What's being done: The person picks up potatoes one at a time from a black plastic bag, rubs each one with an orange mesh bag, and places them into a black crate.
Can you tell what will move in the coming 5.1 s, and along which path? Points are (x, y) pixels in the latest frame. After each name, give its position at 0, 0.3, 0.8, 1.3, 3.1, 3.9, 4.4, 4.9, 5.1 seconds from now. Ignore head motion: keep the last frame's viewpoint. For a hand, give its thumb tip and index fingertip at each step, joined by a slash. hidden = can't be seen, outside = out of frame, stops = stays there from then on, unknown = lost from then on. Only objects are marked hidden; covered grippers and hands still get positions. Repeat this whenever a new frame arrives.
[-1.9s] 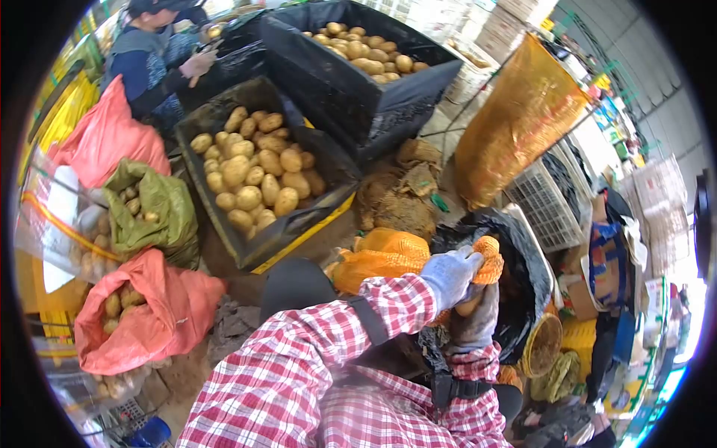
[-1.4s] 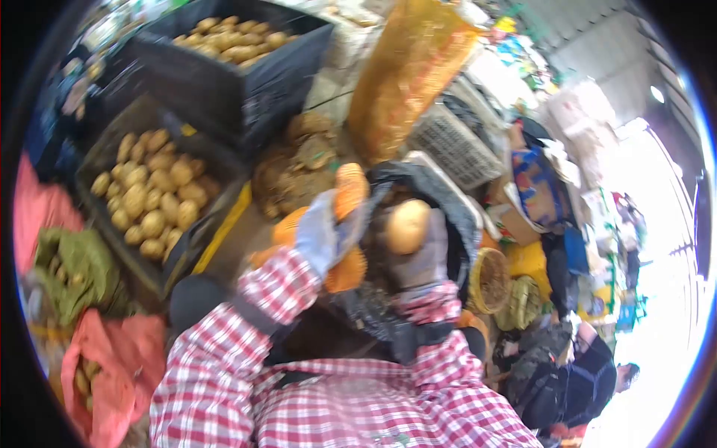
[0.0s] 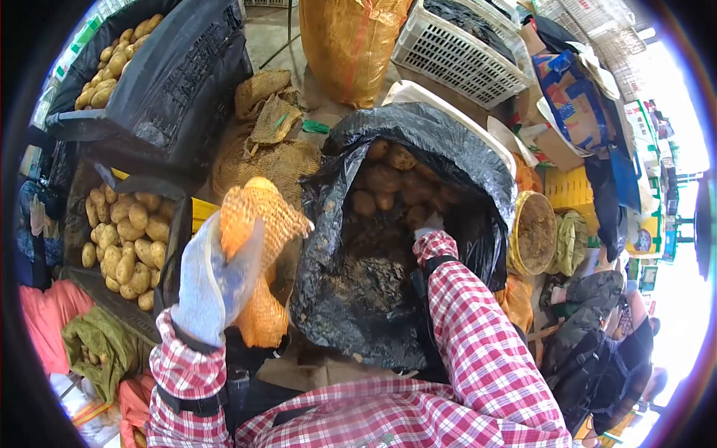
orange mesh bag: (262, 246) (280, 234) (267, 258) (278, 306) (305, 286) (291, 311) (282, 328) (289, 312) (277, 330)
round yellow potato: hidden hidden (394, 239) (344, 340) (381, 301) (406, 302) (403, 314) (348, 358) (353, 384)
left hand: (254, 234)/(251, 220) (279, 238)/(267, 221) (259, 236)/(251, 216) (335, 289)/(314, 256) (255, 239)/(281, 221) (371, 336)/(355, 310) (330, 310)/(317, 270) (324, 281)/(311, 250) (348, 335)/(342, 314)
right hand: (412, 227)/(427, 214) (403, 228)/(409, 211) (427, 235)/(385, 216) (376, 325)/(335, 302) (418, 286)/(374, 263) (430, 290)/(384, 268) (452, 298)/(391, 267) (379, 365)/(345, 303) (375, 390)/(359, 318)

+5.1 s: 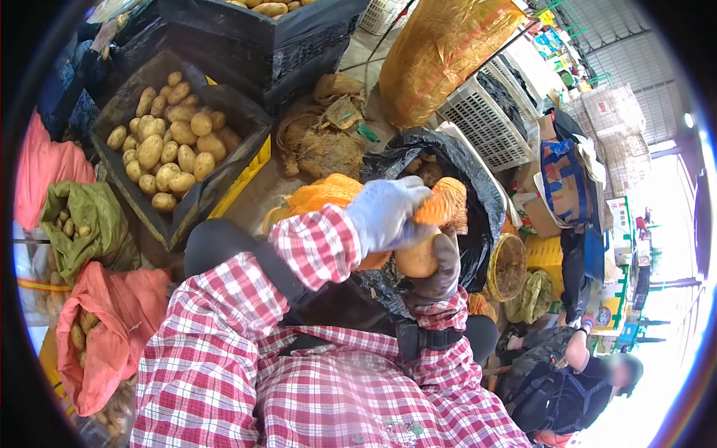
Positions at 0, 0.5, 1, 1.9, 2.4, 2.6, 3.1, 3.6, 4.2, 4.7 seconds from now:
orange mesh bag: (364, 211) (364, 199) (341, 225) (369, 139) (380, 140) (386, 144) (380, 200) (397, 209) (386, 192) (391, 200)
round yellow potato: (417, 253) (425, 226) (428, 226) hidden hidden hidden hidden hidden hidden hidden
oval yellow potato: hidden hidden hidden hidden (399, 215) (418, 209) (427, 228) (441, 229) (431, 230) (428, 234)
left hand: (419, 220)/(421, 203) (413, 186)/(417, 172) (391, 216)/(380, 203) (367, 134)/(363, 126) (379, 141)/(374, 135) (387, 142)/(383, 129) (408, 171)/(416, 168) (395, 166)/(412, 171) (404, 165)/(405, 155) (416, 172)/(418, 168)
right hand: (447, 236)/(432, 207) (454, 214)/(433, 202) (419, 219)/(421, 207) (402, 211)/(414, 200) (395, 219)/(405, 212) (429, 211)/(419, 205) (449, 227)/(426, 207) (457, 223)/(445, 206) (454, 224)/(426, 202) (453, 221)/(426, 204)

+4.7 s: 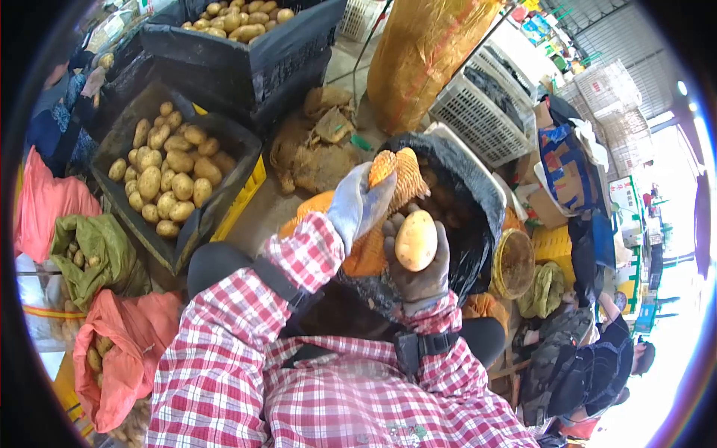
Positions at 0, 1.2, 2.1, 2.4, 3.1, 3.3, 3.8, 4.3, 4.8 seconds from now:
orange mesh bag: (375, 211) (379, 208) (330, 227) (341, 169) (365, 177) (365, 200) (349, 244) (347, 236) (350, 215)
oval yellow potato: (416, 241) hidden (205, 105) hidden hidden hidden hidden hidden hidden
large yellow potato: hidden hidden hidden hidden (396, 219) (411, 219) (401, 237) (386, 233) (371, 169)
left hand: (397, 180)/(400, 176) (408, 237)/(412, 204) (339, 178)/(348, 186) (341, 141)/(332, 141) (371, 162)/(366, 156) (377, 175)/(372, 167) (405, 209)/(395, 201) (383, 190)/(395, 184) (357, 178)/(352, 151)
right hand: (439, 226)/(411, 211) (417, 218)/(402, 196) (305, 191)/(311, 143) (412, 208)/(403, 213) (381, 215)/(383, 219) (420, 210)/(403, 208) (412, 226)/(407, 210) (365, 213)/(386, 182) (419, 197)/(412, 187)

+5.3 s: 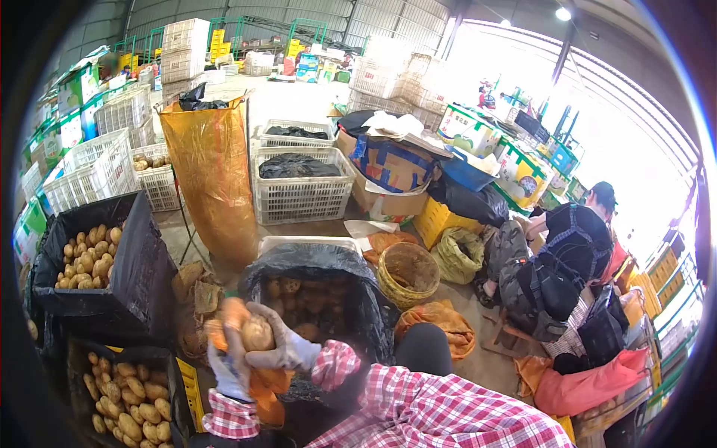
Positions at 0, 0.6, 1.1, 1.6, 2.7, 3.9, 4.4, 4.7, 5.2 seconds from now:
large yellow potato: (257, 334) (270, 333) (274, 344) (276, 344) (257, 331) (271, 358) (271, 367) (284, 338) (281, 350)
left hand: (231, 326)/(228, 315) (236, 340)/(242, 333) (258, 337)/(257, 327) (272, 347)/(271, 331) (247, 335)/(250, 323) (233, 324)/(247, 321) (242, 326)/(247, 321) (234, 326)/(238, 321) (248, 329)/(248, 327)
right hand: (251, 358)/(251, 305) (260, 349)/(257, 317) (267, 323)/(261, 323) (266, 326)/(264, 322) (254, 343)/(246, 318) (278, 368)/(262, 334) (273, 377)/(262, 347) (291, 330)/(278, 327) (280, 340)/(271, 335)

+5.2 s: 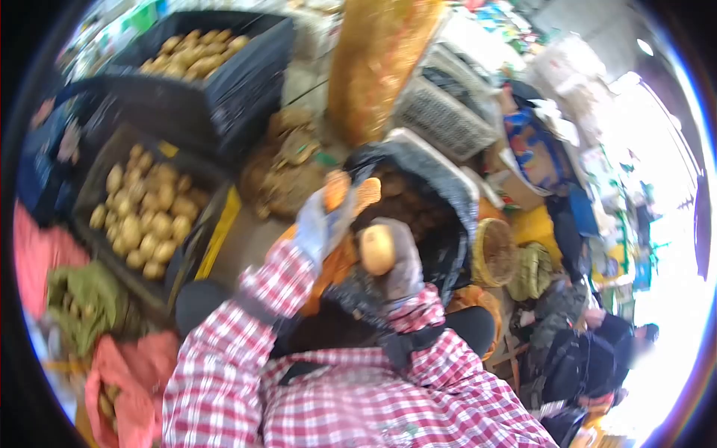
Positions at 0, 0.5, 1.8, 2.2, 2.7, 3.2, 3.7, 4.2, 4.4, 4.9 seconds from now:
orange mesh bag: (334, 237) (345, 258) (339, 281) (356, 259) (350, 267) (336, 242) (349, 258) (353, 216) (335, 235) (181, 228)
large yellow potato: (376, 249) (396, 242) (386, 245) (387, 257) (411, 211) (408, 221) (381, 206) (357, 233) (347, 244) (317, 229)
left hand: (350, 204)/(348, 202) (365, 224)/(368, 224) (354, 197)/(362, 204) (361, 206)/(359, 201) (359, 213)/(366, 207) (332, 174)/(347, 176) (361, 218)/(365, 210) (372, 231)/(361, 200) (355, 207)/(339, 190) (81, 162)/(104, 141)
right hand: (385, 238)/(375, 226) (391, 219)/(387, 214) (351, 255)/(383, 209) (390, 234)/(364, 218) (431, 200)/(404, 196) (436, 207)/(400, 205) (406, 196)/(383, 188) (383, 212)/(359, 196) (369, 212)/(338, 203) (328, 198)/(320, 209)

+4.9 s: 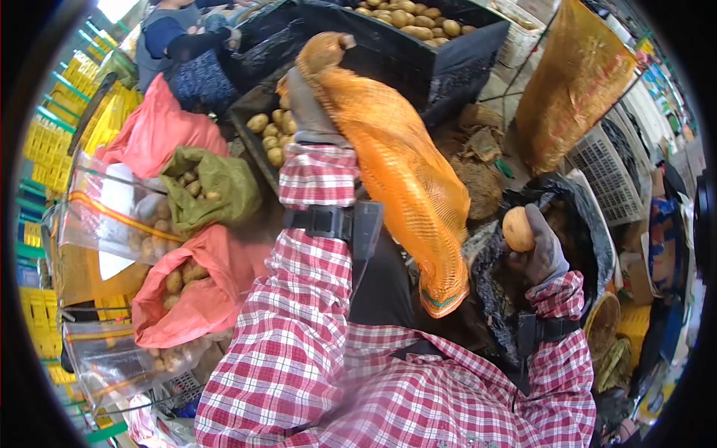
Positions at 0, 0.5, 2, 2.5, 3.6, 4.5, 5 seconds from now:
orange mesh bag: (394, 168) (340, 150) (461, 158) (465, 166) (484, 174) (527, 198) (528, 181)
large yellow potato: (518, 230) hidden (516, 258) stops
left hand: (300, 57)/(336, 50) (273, 81)/(288, 68) (448, 94)/(448, 92) (457, 114)/(455, 111) (453, 101)/(473, 111) (530, 141)/(544, 161) (526, 134)/(538, 152)
right hand: (532, 208)/(515, 214) (482, 192)/(466, 189) (450, 287)/(431, 274) (440, 293)/(439, 259) (469, 278)/(462, 262) (547, 256)/(544, 259) (502, 268)/(513, 257)

